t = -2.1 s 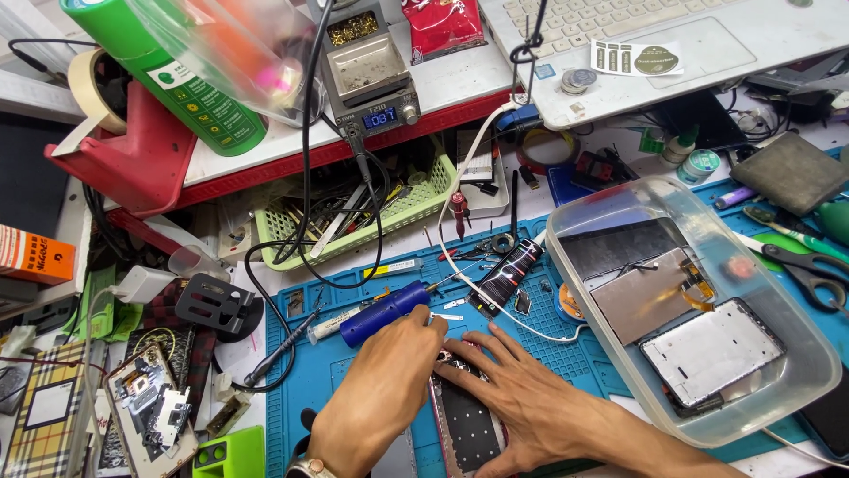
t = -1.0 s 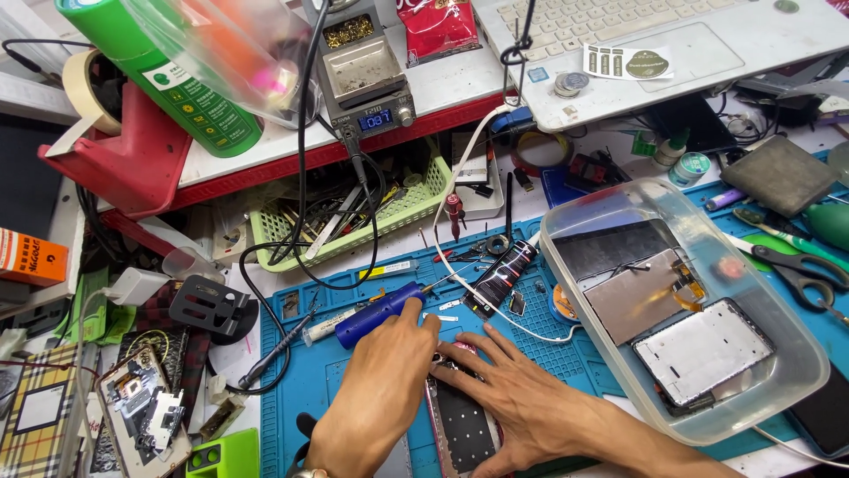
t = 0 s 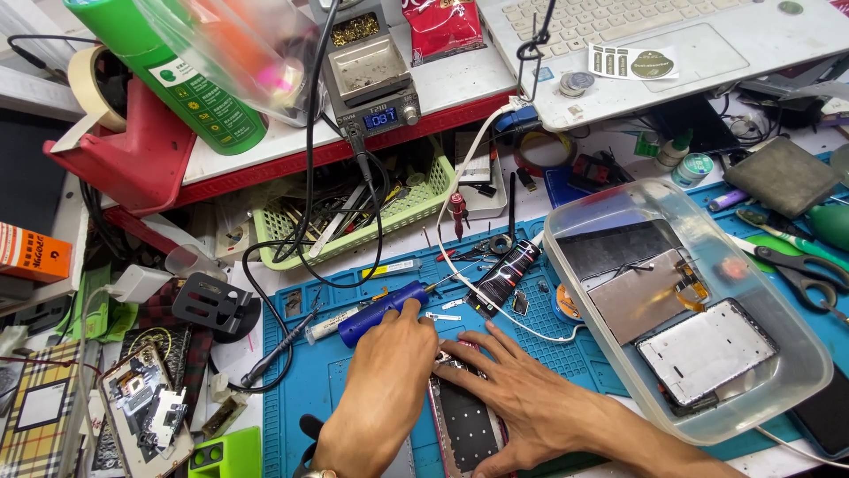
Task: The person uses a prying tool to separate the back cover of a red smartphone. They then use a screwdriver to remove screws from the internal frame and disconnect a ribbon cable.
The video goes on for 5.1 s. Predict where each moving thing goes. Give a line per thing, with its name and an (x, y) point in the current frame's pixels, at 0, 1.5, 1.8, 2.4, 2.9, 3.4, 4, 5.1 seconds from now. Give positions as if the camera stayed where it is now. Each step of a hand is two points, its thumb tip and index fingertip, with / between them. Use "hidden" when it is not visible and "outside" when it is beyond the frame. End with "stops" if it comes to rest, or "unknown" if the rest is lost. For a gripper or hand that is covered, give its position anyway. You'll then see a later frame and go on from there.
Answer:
small phone circuit board: (450, 364) (447, 365) (446, 365) (446, 373) (450, 368) (453, 370) (462, 371) (466, 370)
left hand: (401, 369)/(419, 347) (398, 372)/(429, 325) (395, 371)/(421, 337) (378, 376)/(407, 360) (399, 376)/(433, 354) (406, 381)/(436, 359) (422, 361)/(444, 341) (427, 361)/(444, 345)
right hand: outside/(429, 363) (456, 436)/(435, 373) (455, 435)/(433, 371) (456, 386)/(455, 361) (459, 377)/(462, 370) (458, 380)/(465, 368) (459, 381)/(460, 355) (458, 382)/(458, 354)

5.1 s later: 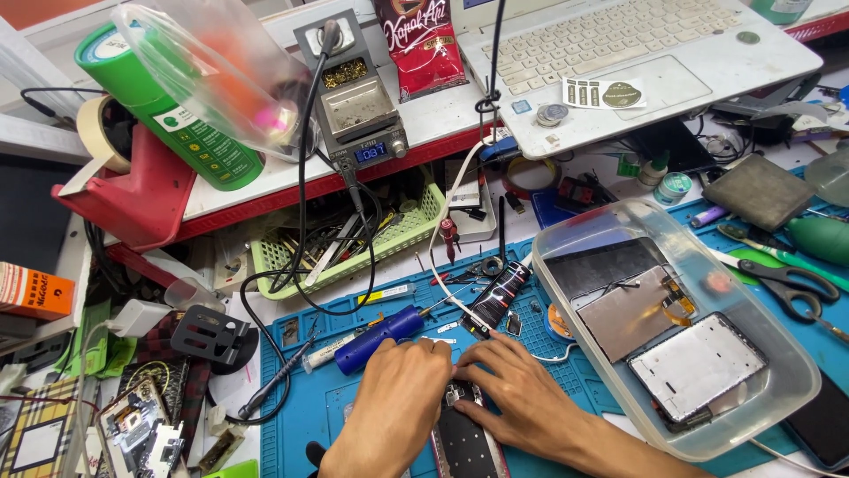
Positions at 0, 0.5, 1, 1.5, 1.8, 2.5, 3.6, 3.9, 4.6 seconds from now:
small phone circuit board: (462, 393) (461, 392) (462, 395) (458, 394) (460, 394) (453, 396) (441, 388) (438, 386) (439, 381)
left hand: (424, 385)/(439, 368) (440, 375)/(446, 361) (430, 374)/(439, 362) (425, 380)/(427, 370) (446, 363)/(430, 369) (421, 400)/(446, 364) (401, 384)/(426, 353) (400, 379)/(425, 349) (395, 391)/(422, 349)
right hand: (454, 405)/(453, 377) (455, 405)/(452, 378) (456, 407)/(451, 377) (455, 408)/(447, 374) (456, 407)/(448, 376) (453, 477)/(446, 374) outside/(435, 413) outside/(430, 408) outside/(433, 407)

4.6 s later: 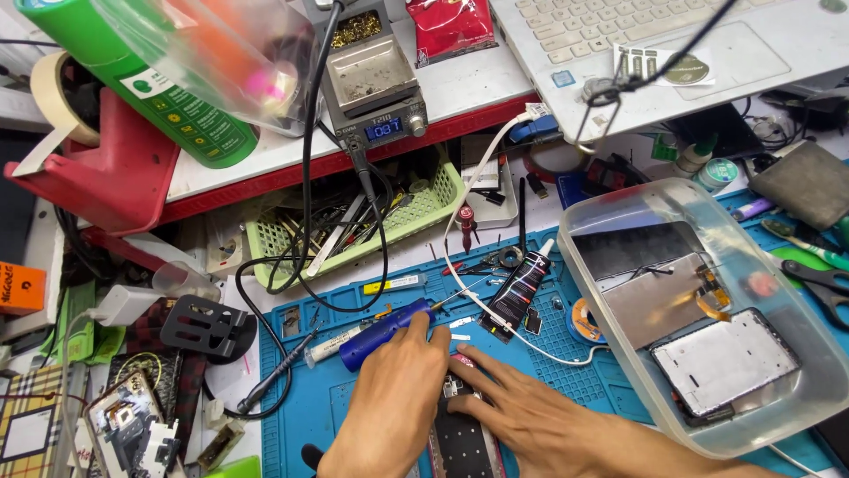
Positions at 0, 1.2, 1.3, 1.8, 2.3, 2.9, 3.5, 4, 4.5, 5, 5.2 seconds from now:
left hand: (406, 393)/(435, 349) (433, 422)/(441, 357) (448, 436)/(443, 365) (428, 398)/(439, 362) (428, 409)/(445, 363) (402, 392)/(419, 373) (425, 451)/(437, 384) (456, 390)/(451, 379) (402, 373)/(423, 365) (407, 376)/(427, 360) (419, 391)/(441, 353)
right hand: outside/(448, 414) outside/(444, 411) outside/(444, 408) outside/(446, 409) outside/(442, 409) (467, 446)/(461, 400) (472, 399)/(481, 393) (469, 400)/(482, 393) (464, 421)/(466, 375) stops

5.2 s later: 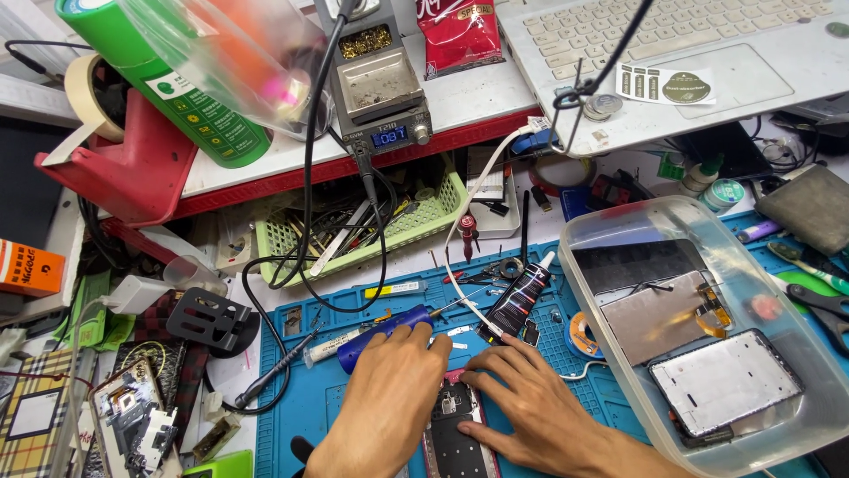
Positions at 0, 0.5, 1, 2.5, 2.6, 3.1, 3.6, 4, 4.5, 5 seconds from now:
left hand: (413, 395)/(437, 357) (417, 386)/(425, 371) (427, 404)/(440, 358) (421, 384)/(433, 351) (417, 388)/(428, 356) (409, 389)/(429, 352) (406, 393)/(426, 372) (405, 402)/(424, 359) (408, 410)/(437, 348) (419, 378)/(427, 359)

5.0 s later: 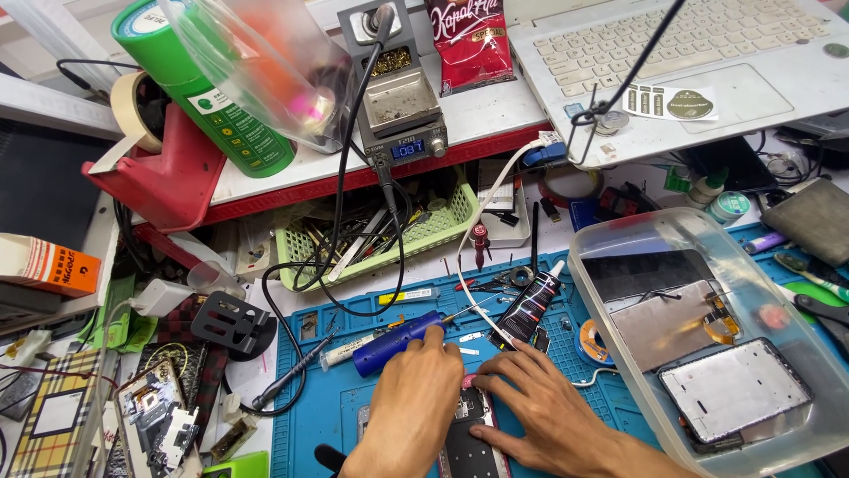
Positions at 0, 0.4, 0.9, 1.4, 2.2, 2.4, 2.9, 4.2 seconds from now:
left hand: (433, 382)/(440, 363) (414, 406)/(445, 349) (410, 396)/(435, 359) (411, 396)/(433, 359) (408, 397)/(435, 356) (411, 394)/(436, 354) (410, 393)/(428, 371) (416, 399)/(446, 363)

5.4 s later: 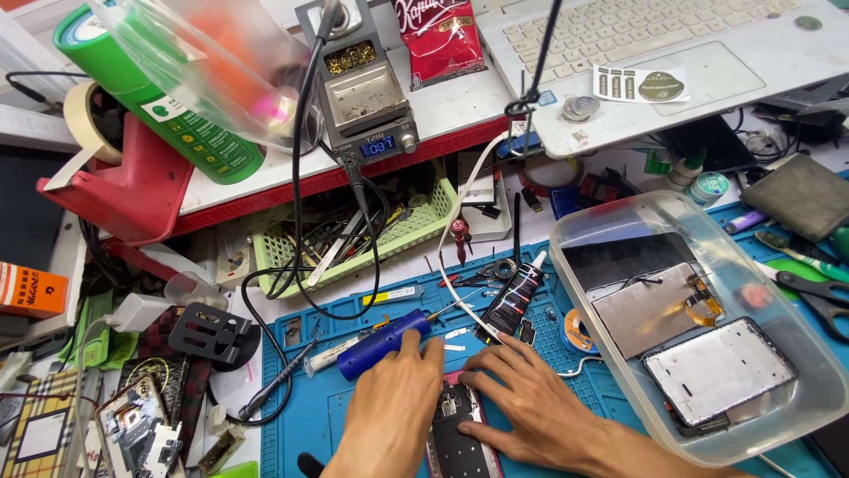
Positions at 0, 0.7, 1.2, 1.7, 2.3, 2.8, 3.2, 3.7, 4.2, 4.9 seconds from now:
left hand: (402, 414)/(430, 350) (410, 391)/(426, 365) (396, 402)/(429, 353) (391, 392)/(416, 367) (430, 377)/(415, 373) (424, 396)/(437, 383) (389, 379)/(413, 373) (394, 383)/(413, 370) (393, 389)/(413, 379) (395, 390)/(416, 373)
right hand: (457, 429)/(460, 383) (456, 429)/(459, 383) (457, 428)/(458, 382) (456, 429)/(459, 383) (458, 427)/(461, 382) (468, 397)/(474, 392) (468, 399)/(472, 393) (466, 405)/(468, 390) stops

